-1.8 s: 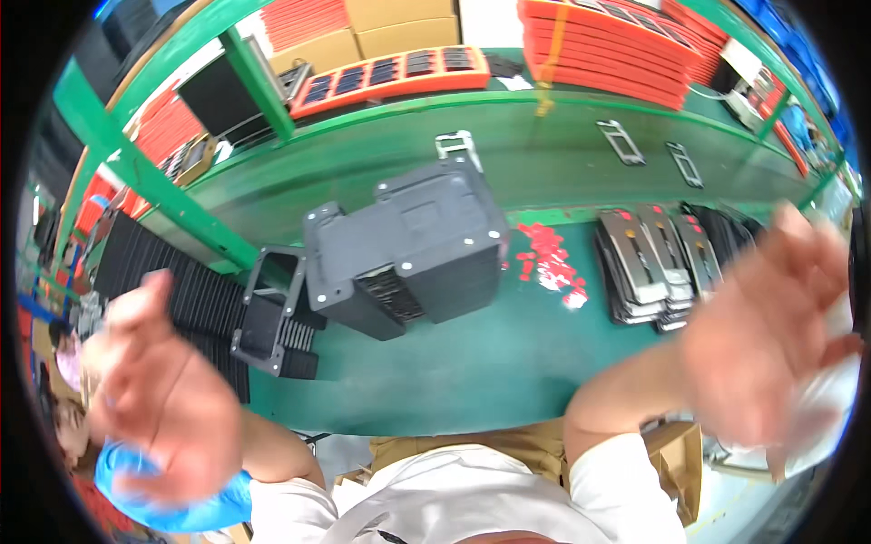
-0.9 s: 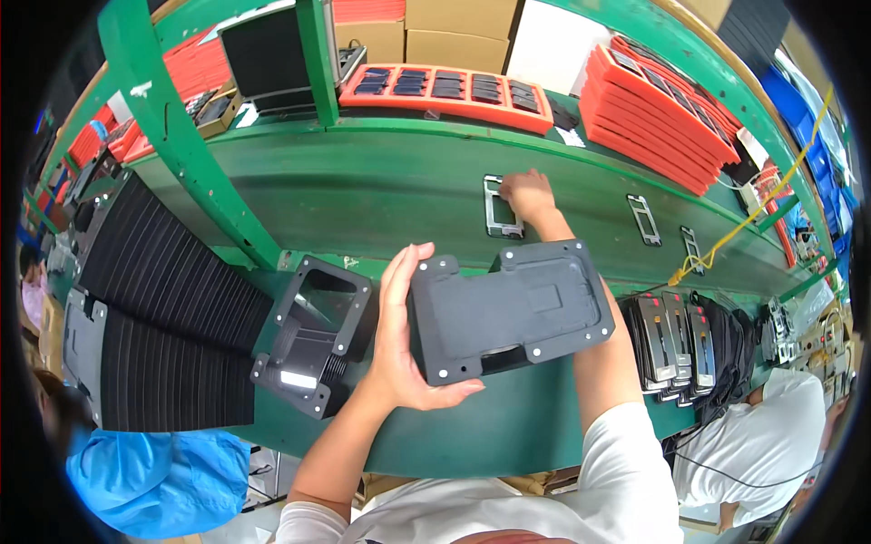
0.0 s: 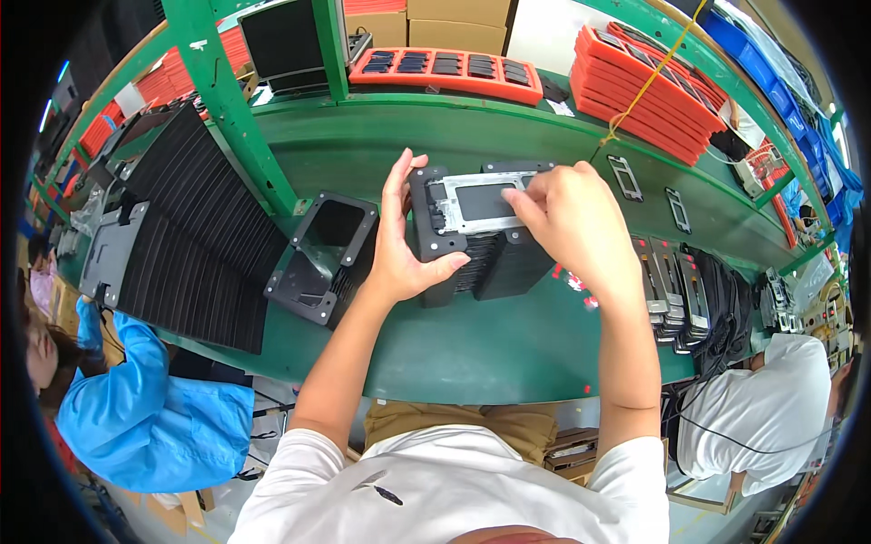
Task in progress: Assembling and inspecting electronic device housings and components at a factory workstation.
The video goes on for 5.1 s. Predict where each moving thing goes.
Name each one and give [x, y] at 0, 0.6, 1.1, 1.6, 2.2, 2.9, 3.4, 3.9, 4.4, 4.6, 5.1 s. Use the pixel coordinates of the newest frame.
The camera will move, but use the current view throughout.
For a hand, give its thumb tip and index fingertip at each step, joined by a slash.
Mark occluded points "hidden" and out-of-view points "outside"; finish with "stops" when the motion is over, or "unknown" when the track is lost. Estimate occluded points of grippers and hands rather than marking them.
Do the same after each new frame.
silver phone frame: [483, 201] [530, 202] [530, 202] [530, 202] [530, 202] [530, 202] [530, 202] [530, 202] hidden hidden hidden
phone display panel: [649, 275] [650, 271] [673, 260] [542, 374] [523, 396] [479, 277] [474, 159] [519, 178] [504, 187] stops
left hand: [468, 262]/[405, 151] [444, 261]/[400, 162] [422, 259]/[370, 174] [523, 409]/[545, 354] [505, 406]/[523, 367] [407, 283]/[493, 257] [455, 210]/[425, 119] [506, 208]/[502, 122] [494, 217]/[493, 122] [492, 210]/[494, 118] [484, 211]/[489, 132]
right hand: [519, 203]/[537, 208] [643, 274]/[656, 264] [671, 295]/[676, 285] [556, 376]/[557, 358] [557, 383]/[553, 381] [550, 298]/[534, 259] [581, 170]/[568, 136] [571, 158]/[552, 164] [547, 185]/[541, 199] stops

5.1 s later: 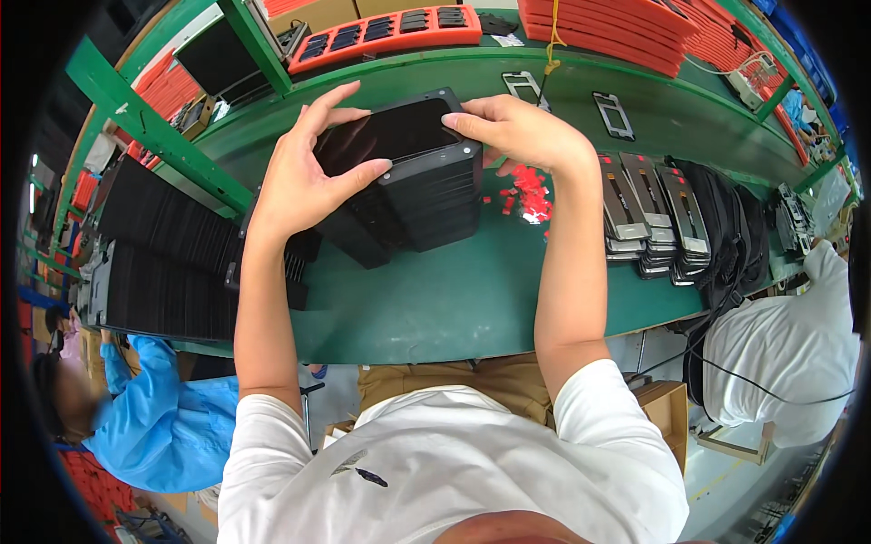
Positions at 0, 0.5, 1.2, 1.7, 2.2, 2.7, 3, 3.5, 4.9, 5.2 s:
silver phone frame: [525, 92] [525, 92] [525, 92] [525, 92] [525, 92] [525, 92] [525, 92] [465, 90] [353, 156] [353, 158]
phone display panel: [388, 136] [388, 137] [384, 142] [371, 140] [372, 145] [253, 216] [262, 233] stops
black fixture tray: [396, 143] [396, 143] [396, 143] [396, 143] [378, 151] [256, 220] [261, 236] stops
thin pick tool on yellow cord: [542, 90] [542, 90] [542, 112] [345, 160] [363, 234] [521, 90] stops
left hand: [376, 164]/[359, 86] [377, 171]/[360, 94] [338, 177]/[347, 138] [330, 186]/[342, 143] [353, 213]/[344, 145] [264, 232]/[231, 209] [272, 281]/[231, 252] [280, 288]/[233, 268] [284, 277]/[238, 258] [282, 276]/[238, 258]
right hand: [444, 119]/[461, 137] [448, 125]/[476, 151] [550, 78]/[563, 95] [367, 199]/[375, 209] [366, 255]/[375, 252] [522, 46]/[516, 81] [553, 47]/[524, 68] [483, 100]/[480, 92] [410, 129]/[430, 123] [398, 137]/[423, 133]

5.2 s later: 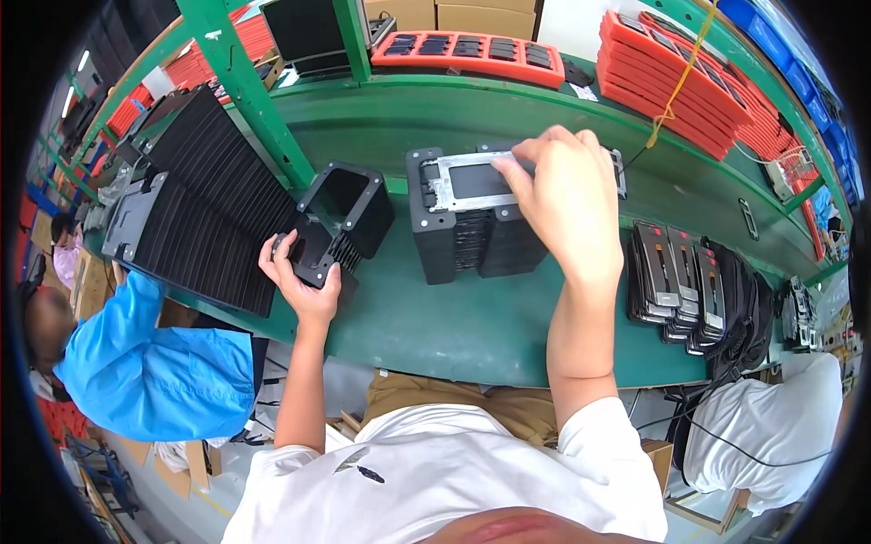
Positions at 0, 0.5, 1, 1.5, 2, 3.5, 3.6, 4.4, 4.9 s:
silver phone frame: [479, 181] [501, 184] stops
phone display panel: [656, 265] [656, 265] [668, 256] [534, 387] [500, 375] [438, 173] [460, 158] [488, 136] [509, 164]
left hand: [337, 267]/[294, 236] [315, 292]/[260, 271] [514, 377]/[523, 334] [506, 406]/[538, 364] [471, 377]/[507, 352] [347, 177]/[452, 161] [357, 167]/[456, 158] [444, 183]/[440, 114] [487, 190]/[485, 113]
right hand: [509, 171]/[530, 175] [585, 195]/[598, 191] [651, 297]/[666, 280] [563, 382]/[557, 356] [590, 453]/[573, 442] [558, 211]/[557, 161] [505, 228]/[469, 149] [587, 168]/[564, 143] [569, 150]/[559, 152]

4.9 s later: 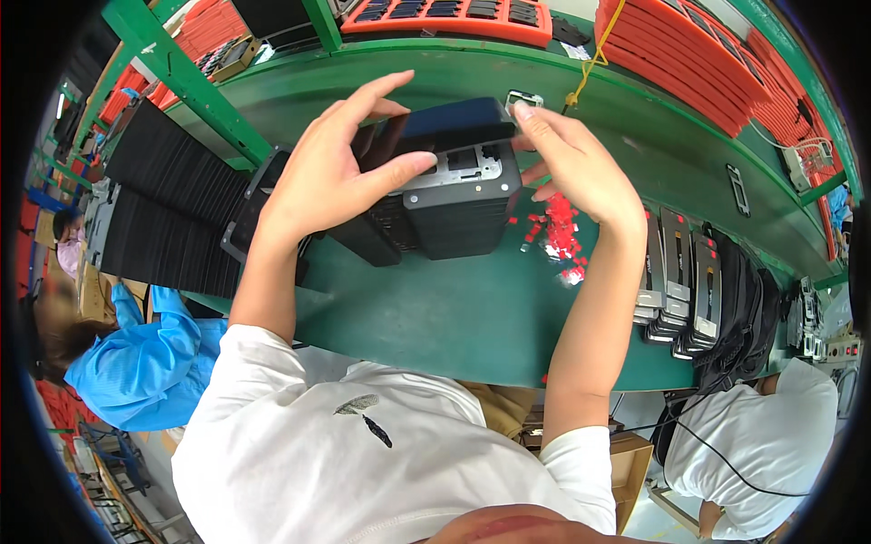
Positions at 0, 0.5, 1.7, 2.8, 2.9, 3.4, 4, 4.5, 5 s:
silver phone frame: [523, 105] [523, 105] [523, 105] [523, 105] [523, 105] [523, 105] [470, 119] [475, 53] [425, 151]
phone display panel: [433, 133] [414, 152] [418, 154] [404, 152] [389, 128] [262, 200] [280, 201] [275, 201] [263, 201]
black fixture tray: [442, 167] [442, 167] [442, 167] [413, 160] [400, 132] [264, 204] [286, 205] [282, 203] [266, 204]
thin pick tool on yellow cord: [561, 118] [561, 118] [545, 150] [397, 225] [605, 188] [576, 128] stops
left hand: [408, 166]/[402, 76] [400, 195]/[389, 88] [348, 186]/[369, 143] [357, 210]/[365, 139] [335, 181]/[340, 127] [265, 255]/[240, 219] [294, 258]/[251, 230] [298, 254]/[251, 228] [276, 247]/[240, 223]
right hand: [513, 112]/[515, 114] [484, 145]/[503, 119] [519, 109]/[490, 132] [386, 240]/[402, 239] [544, 118]/[508, 154] [635, 108]/[651, 123] [481, 104]/[482, 96] [503, 58]/[512, 65] [461, 148]/[485, 148]

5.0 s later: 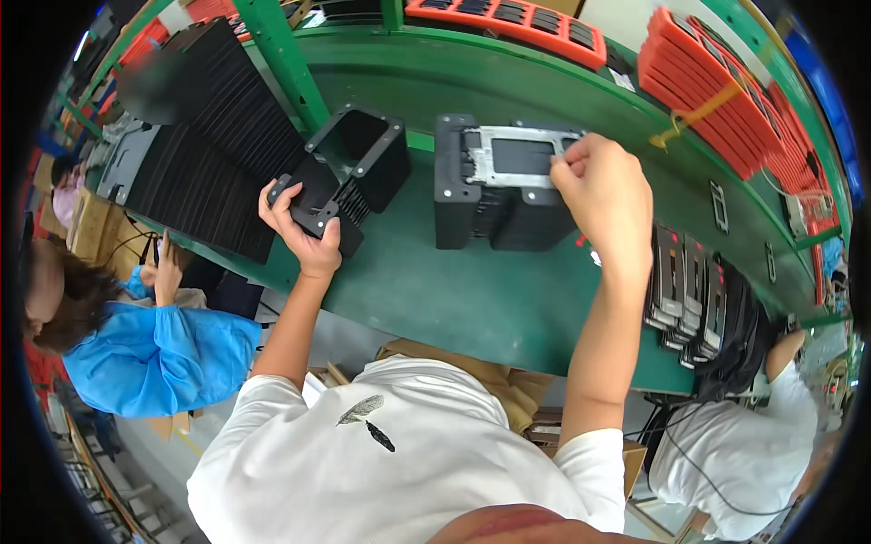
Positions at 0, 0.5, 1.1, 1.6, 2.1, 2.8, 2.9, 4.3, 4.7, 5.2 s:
phone display panel: [668, 272] [668, 272] [668, 272] [668, 272] [662, 272] [536, 300] [536, 298] [521, 208] [549, 136] [552, 155]
left hand: [342, 218]/[299, 185] [341, 219]/[300, 192] [343, 218]/[296, 182] [127, 240]/[124, 192] [531, 327]/[555, 312] [552, 348]/[575, 261] [552, 352]/[572, 261] [445, 193]/[536, 186] [496, 181]/[517, 108] [529, 180]/[549, 113]
right hand: [561, 163]/[578, 168] [534, 171]/[556, 183] [542, 154]/[564, 162] [558, 164]/[574, 174] [648, 289]/[660, 287] [522, 351]/[544, 309] [535, 347]/[555, 306] [577, 282]/[566, 219] [580, 220]/[552, 197] [609, 150]/[596, 138]

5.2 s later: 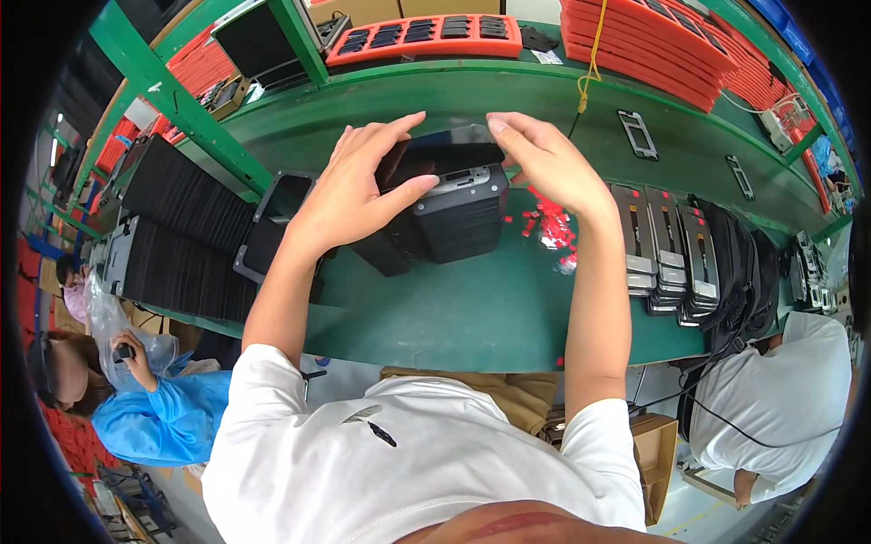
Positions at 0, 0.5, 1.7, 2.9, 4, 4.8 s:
silver phone frame: [636, 133] [636, 133] [636, 133] [636, 133] [636, 133] [545, 137]
phone display panel: [438, 152] [420, 164] [411, 170] [292, 194] stops
black fixture tray: [442, 174] [442, 174] [418, 178] [293, 195] stops
thin pick tool on yellow cord: [573, 126] [573, 126] [386, 206] hidden [579, 135] [579, 135]
left hand: [419, 183]/[418, 116] [406, 201]/[405, 122] [382, 239]/[383, 151] [274, 243]/[247, 199] [256, 322]/[266, 278] [320, 243]/[346, 150]
right hand: [493, 125]/[491, 119] [475, 154]/[486, 128] [418, 195]/[413, 228] [618, 87]/[611, 128] [701, 110]/[664, 136] [547, 130]/[552, 127]

